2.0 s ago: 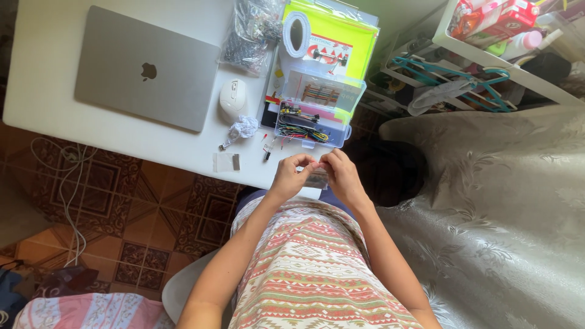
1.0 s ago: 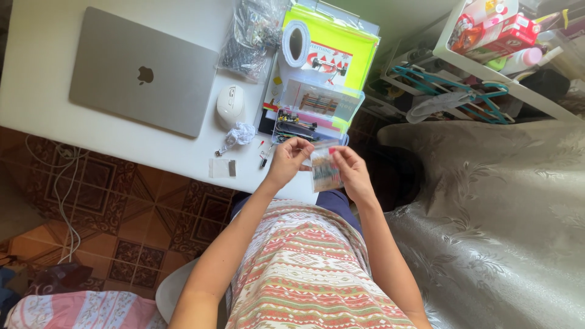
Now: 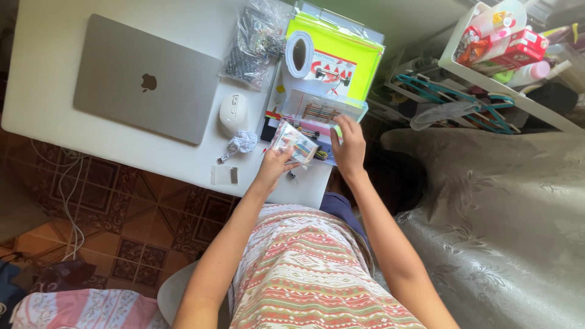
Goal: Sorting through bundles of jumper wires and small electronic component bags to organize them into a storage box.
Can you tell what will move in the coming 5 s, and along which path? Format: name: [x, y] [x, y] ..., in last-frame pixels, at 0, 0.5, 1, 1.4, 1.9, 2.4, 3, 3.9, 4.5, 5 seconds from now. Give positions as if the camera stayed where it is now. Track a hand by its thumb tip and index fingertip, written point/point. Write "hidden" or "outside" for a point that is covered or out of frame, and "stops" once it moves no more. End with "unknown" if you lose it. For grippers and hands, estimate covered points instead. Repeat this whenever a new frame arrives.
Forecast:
clear zip bag of resistors with red part: [294, 143] [280, 142] [275, 141] [275, 142] [263, 140] [278, 148] [256, 175] [264, 199] [260, 205] [256, 208]
clear packet of brown taped resistors: [322, 112] [319, 113] [313, 132] [312, 132] [312, 115] [304, 113] [313, 120] [309, 116] stops
left hand: [292, 149]/[298, 146] [277, 147]/[283, 145] [271, 146]/[277, 142] [271, 146]/[278, 144] [261, 143]/[265, 136] [274, 153]/[279, 149] [257, 156]/[272, 148] [266, 179]/[271, 189] [255, 209]/[253, 212] [251, 206]/[247, 207]
right hand: [331, 130]/[336, 119] [322, 124]/[339, 108] [325, 146]/[325, 142] [323, 145]/[320, 134] [323, 120]/[327, 113] [322, 122]/[321, 120] [330, 130]/[329, 128] [280, 188]/[278, 189] [260, 213]/[261, 214] [262, 202]/[267, 201]

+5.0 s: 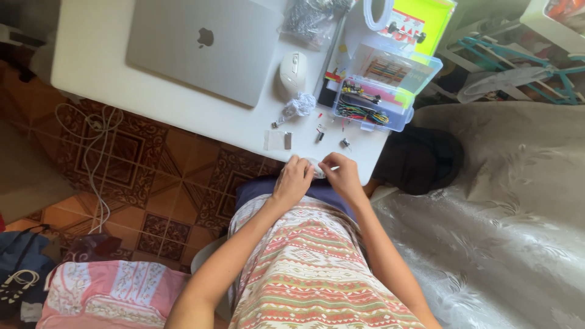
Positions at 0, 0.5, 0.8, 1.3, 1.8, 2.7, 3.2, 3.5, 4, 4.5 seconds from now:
clear zip bag of resistors with red part: [315, 169] [319, 154] [317, 153] [318, 151] [316, 148] [315, 151] [320, 164] [317, 165] [315, 163] [319, 167]
small black and silver component: [345, 143] [345, 143] [343, 142] [329, 147] [333, 142] stops
left hand: [311, 166]/[306, 168] [320, 149]/[316, 152] [316, 148]/[311, 152] [317, 146]/[312, 150] [314, 144]/[310, 147] [315, 146]/[308, 148] [311, 165]/[310, 163] [314, 163]/[313, 161] [310, 167]/[307, 165] [313, 168]/[313, 162]
right hand: [321, 164]/[326, 163] [343, 147]/[347, 138] [342, 146]/[346, 140] [331, 151]/[331, 141] [334, 147]/[335, 141] [323, 156]/[324, 150] [325, 169]/[324, 161] [323, 165]/[321, 161] [323, 169]/[320, 163] [328, 166]/[324, 161]

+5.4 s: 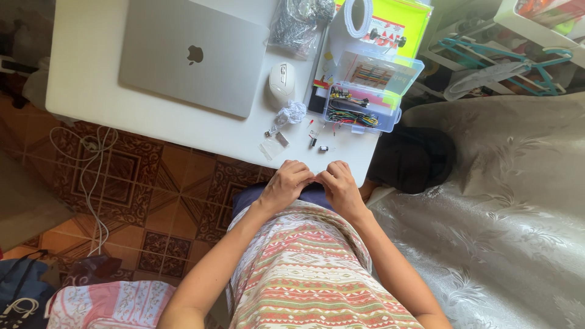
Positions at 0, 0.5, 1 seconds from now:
clear zip bag of resistors with red part: [314, 178] [331, 167] [359, 167]
left hand: [311, 182]/[311, 178] [301, 177]/[296, 156] [323, 159]/[322, 151]
right hand: [323, 181]/[320, 179] [341, 174]/[339, 167] [379, 153]/[375, 152]

